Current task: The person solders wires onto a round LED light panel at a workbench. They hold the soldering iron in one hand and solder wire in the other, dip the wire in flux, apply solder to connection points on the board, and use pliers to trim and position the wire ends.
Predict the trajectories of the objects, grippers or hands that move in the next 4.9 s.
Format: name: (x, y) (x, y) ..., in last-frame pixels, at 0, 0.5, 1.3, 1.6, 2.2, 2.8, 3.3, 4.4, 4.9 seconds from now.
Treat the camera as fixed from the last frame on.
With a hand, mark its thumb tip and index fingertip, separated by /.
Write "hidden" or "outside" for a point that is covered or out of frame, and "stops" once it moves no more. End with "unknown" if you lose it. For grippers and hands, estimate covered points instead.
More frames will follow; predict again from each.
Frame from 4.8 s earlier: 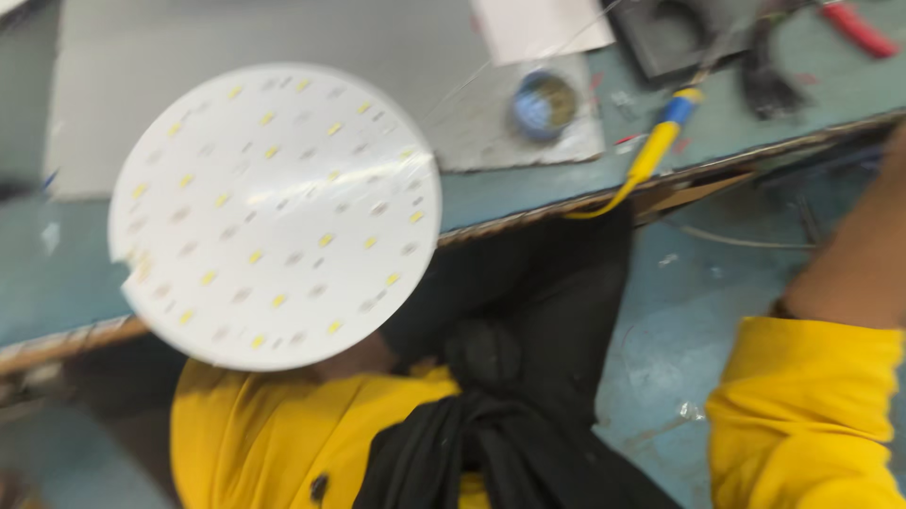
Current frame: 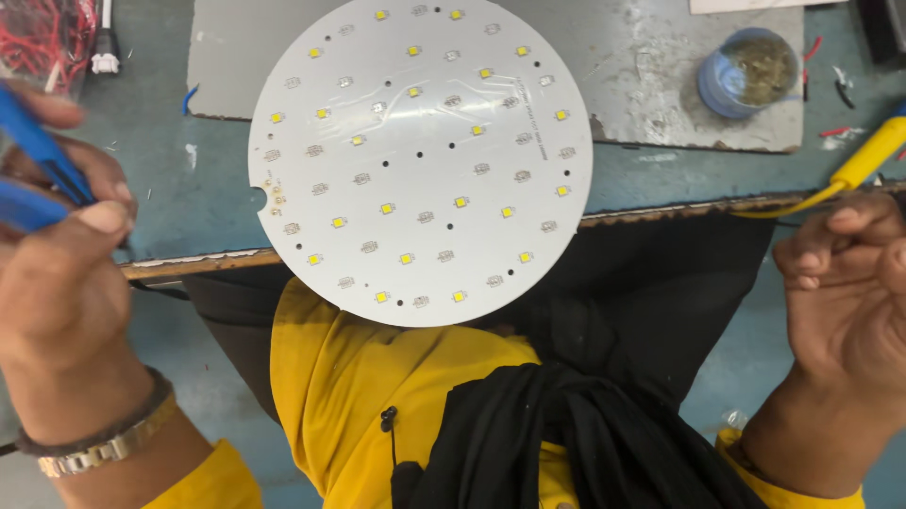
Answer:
blue-handled cutting pliers: (35, 177) (196, 159) (31, 192) (77, 149) (101, 143) (115, 144) (101, 157) (81, 186) (81, 186)
left hand: (113, 208)/(70, 127) (240, 199)/(258, 143) (80, 231)/(42, 159) (111, 176)/(63, 96) (190, 158)/(109, 85) (218, 146)/(123, 108) (213, 167)/(122, 130) (193, 217)/(185, 215) (176, 212)/(181, 222)

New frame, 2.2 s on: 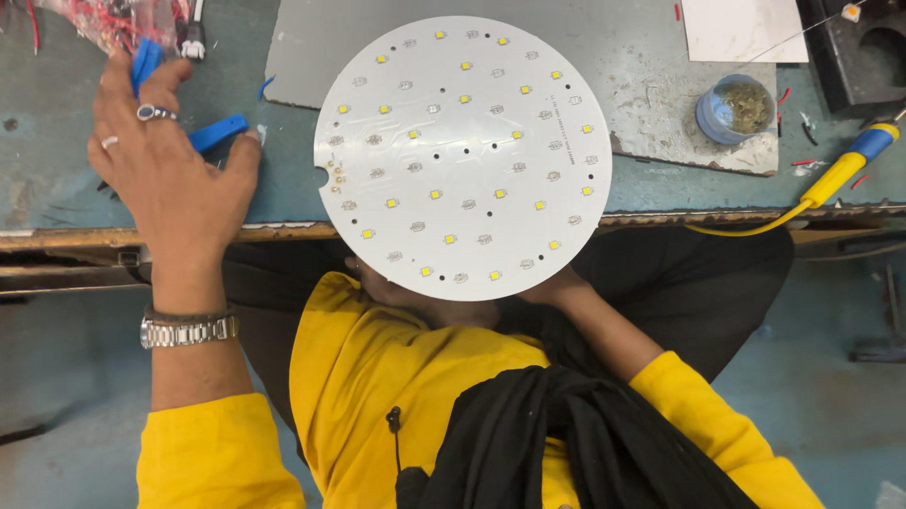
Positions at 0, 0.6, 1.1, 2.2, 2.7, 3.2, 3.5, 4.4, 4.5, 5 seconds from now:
blue-handled cutting pliers: (177, 120) (187, 123) (175, 134) (145, 157) stops
piece of solder wire: hidden hidden hidden hidden (617, 100) (694, 253) (584, 287) (246, 140) (200, 120) (384, 165)
small blue flux cup: (735, 110) (735, 110) (735, 110) (735, 110) (735, 110) (735, 110) (735, 110) (735, 110) (725, 108) (727, 150)
left hand: (243, 146)/(186, 72) (269, 138)/(191, 94) (263, 156)/(188, 113) (212, 210)/(201, 209) (199, 203)/(199, 214) (250, 209)/(187, 179) (555, 291)/(553, 269) (266, 172)/(247, 187) (182, 196)/(172, 202) (331, 209)/(312, 214)
right hand: (486, 266)/(479, 236) (536, 299)/(545, 292) (531, 307)/(533, 301) (616, 124)/(622, 106) (599, 110)/(605, 97) (753, 239)/(776, 247) (627, 303)/(661, 301) (666, 180)/(812, 65) (665, 169)/(805, 63) (680, 204)/(836, 135)

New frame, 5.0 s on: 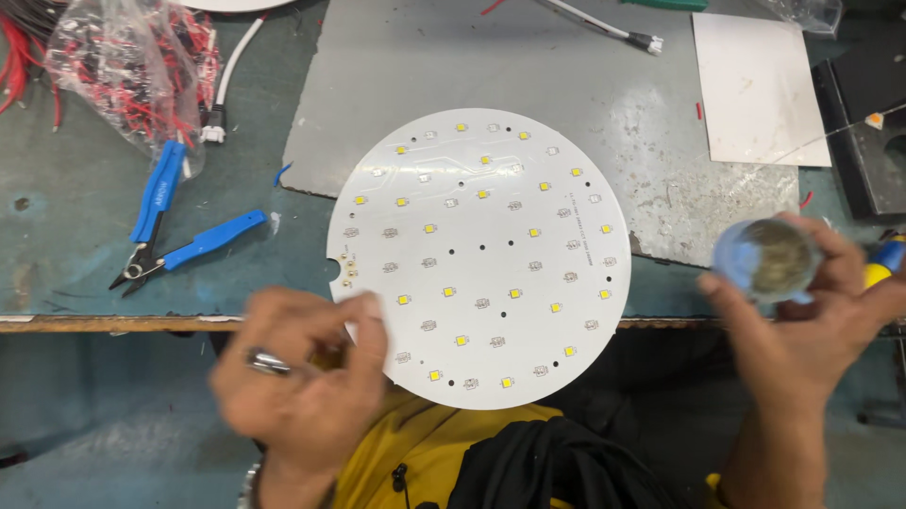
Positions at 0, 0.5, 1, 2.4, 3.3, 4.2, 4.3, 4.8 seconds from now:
piece of solder wire: (430, 264) (606, 313) (627, 309) (572, 302) (584, 303) (592, 308) (596, 306) (597, 296)
small blue flux cup: (766, 260) (650, 309) (641, 307) (622, 335) (623, 337) (631, 336) (633, 336) (636, 329)
left hand: (374, 301)/(356, 309) (582, 348)/(576, 346) (623, 338)/(607, 349) (530, 309)/(525, 312) (553, 307)/(546, 300) (577, 300)/(566, 298) (579, 304)/(566, 300) (578, 309)/(567, 309)
right hand: (707, 287)/(868, 241) (591, 337)/(771, 289) (587, 329)/(755, 281) (574, 366)/(716, 230) (576, 367)/(721, 237) (578, 366)/(725, 238) (578, 366)/(726, 238) (583, 359)/(729, 238)

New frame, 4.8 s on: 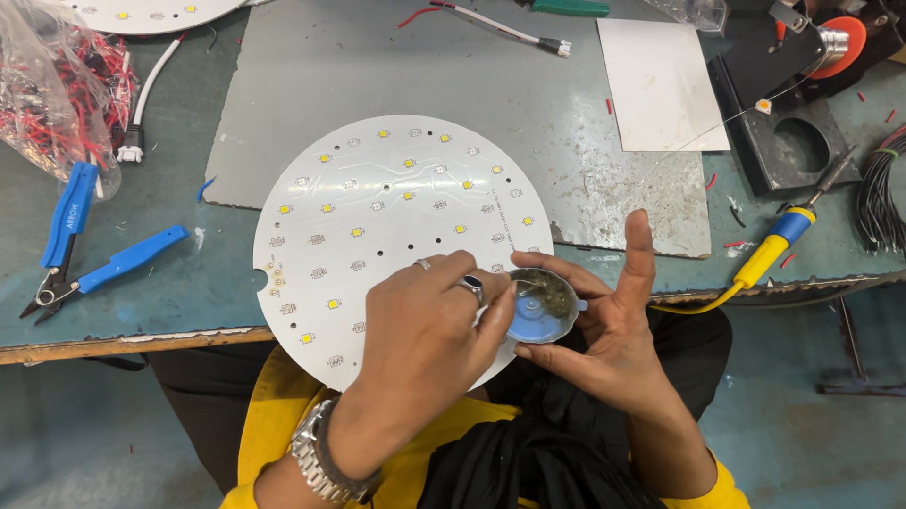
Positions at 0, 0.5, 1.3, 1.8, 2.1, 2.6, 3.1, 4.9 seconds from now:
piece of solder wire: (524, 283) (507, 279) (510, 303) (517, 332) (495, 324) (500, 302) (491, 299) hidden
small blue flux cup: (539, 304) (537, 304) (574, 321) (554, 332) (567, 314) (530, 315) (557, 320) (670, 183)
left hand: (507, 297)/(497, 298) (473, 283)/(470, 276) (468, 311)/(471, 302) (467, 346)/(481, 342) (451, 331)/(448, 331) (454, 317)/(449, 320) (454, 302)/(451, 303) unknown
right hand: (524, 348)/(640, 218) (525, 347)/(641, 212) (586, 370)/(622, 200) (586, 375)/(565, 215) (588, 357)/(584, 200) (520, 347)/(636, 227) (550, 365)/(654, 211) outside

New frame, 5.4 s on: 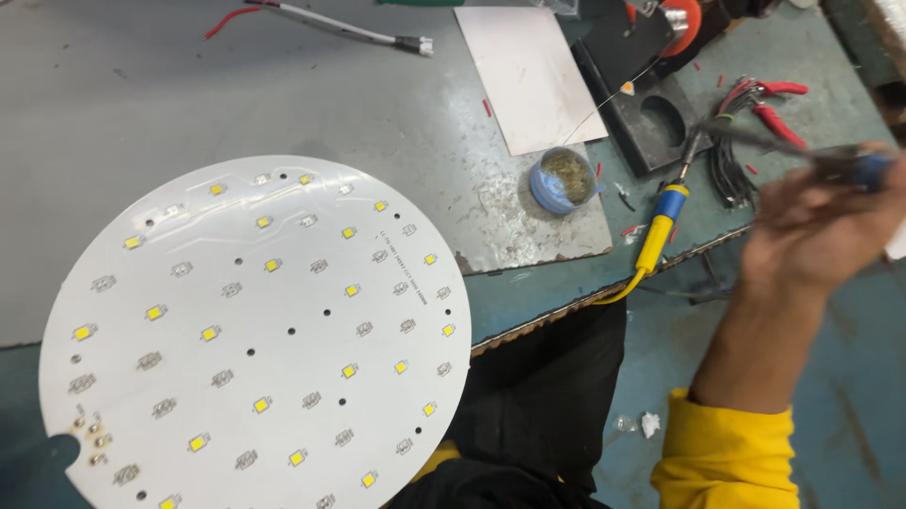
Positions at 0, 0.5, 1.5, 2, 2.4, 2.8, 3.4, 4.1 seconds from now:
piece of solder wire: hidden hidden (107, 357) (113, 354) (114, 351) (180, 356) (240, 362) (238, 373)
blue soldering iron: (842, 164) (772, 152) (690, 166) (698, 177) (707, 176) (736, 163) (711, 182) (673, 172)
right hand: (887, 166)/(839, 171) (805, 135)/(762, 154) (671, 152)/(668, 159) (680, 163)/(681, 166) (698, 162)/(692, 168) (773, 138)/(737, 158) (738, 169)/(700, 184) (678, 155)/(679, 166)

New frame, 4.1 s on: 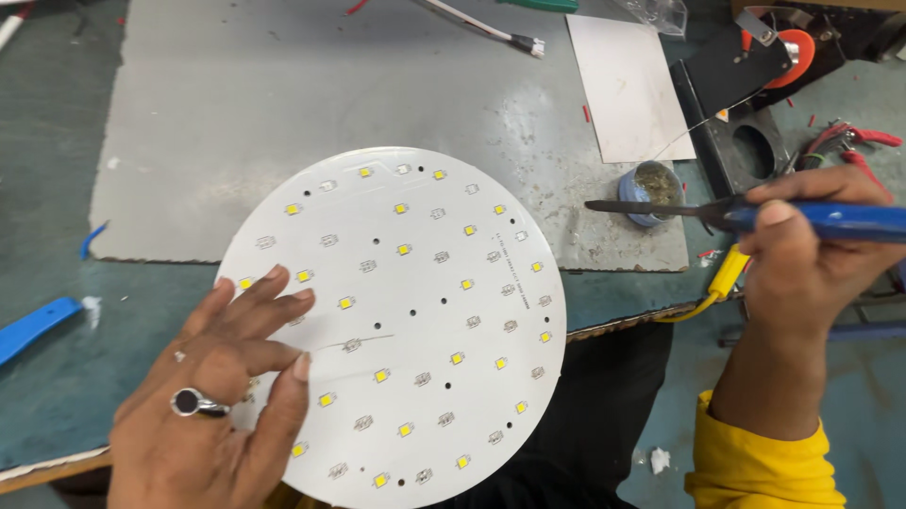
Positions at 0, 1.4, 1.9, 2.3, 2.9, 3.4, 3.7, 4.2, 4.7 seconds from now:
piece of solder wire: (351, 344) (411, 207) (332, 200) (304, 226) (356, 262) stops
blue soldering iron: (772, 218) (812, 225) (762, 213) (677, 204) (617, 233) (587, 238) (585, 239) (589, 236) (579, 240)
left hand: (296, 355)/(282, 363) (363, 209)/(342, 211) (282, 215)/(271, 209) (259, 233)/(246, 235) (324, 272)/(305, 281) (324, 269)/(306, 277) (325, 266)/(310, 274) (331, 273)/(315, 275) (331, 272)/(316, 274)
right hand: (782, 203)/(777, 213) (849, 203)/(808, 225) (836, 223)/(782, 244) (703, 224)/(677, 232) (621, 229)/(631, 212) (576, 235)/(600, 212) (571, 237)/(595, 217) (584, 234)/(609, 215) (568, 238)/(593, 212)

